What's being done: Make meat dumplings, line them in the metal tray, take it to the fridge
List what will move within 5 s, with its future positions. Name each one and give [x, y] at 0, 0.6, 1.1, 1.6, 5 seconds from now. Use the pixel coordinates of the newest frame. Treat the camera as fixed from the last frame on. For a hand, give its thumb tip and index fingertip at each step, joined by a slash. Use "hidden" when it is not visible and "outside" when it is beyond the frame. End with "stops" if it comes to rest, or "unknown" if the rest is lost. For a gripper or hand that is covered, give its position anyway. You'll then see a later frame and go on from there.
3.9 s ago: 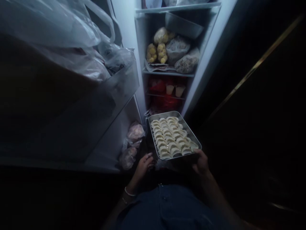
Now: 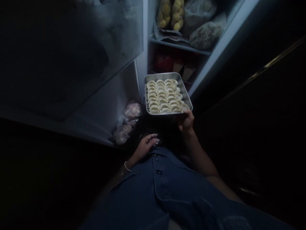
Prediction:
metal tray of dumplings: [167, 95] [164, 59] [165, 54] [165, 56] [176, 55]
left hand: [158, 139]/[158, 135] [148, 138]/[148, 134] [147, 135]/[147, 132] [146, 135]/[145, 133] [148, 136]/[146, 135]
right hand: [185, 107]/[178, 104] [174, 61]/[172, 62] [175, 52]/[173, 54] [175, 54]/[173, 55] [166, 47]/[165, 49]

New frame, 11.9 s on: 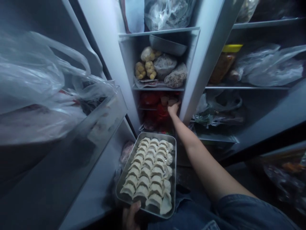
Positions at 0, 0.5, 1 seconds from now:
small plastic cup with white contents: [173, 101] [172, 102] [170, 107]
left hand: [137, 199]/[134, 195] [137, 197]/[134, 197] [139, 200]/[134, 202]
right hand: [169, 101]/[173, 99] [170, 100]/[175, 98] [163, 108]/[180, 99]

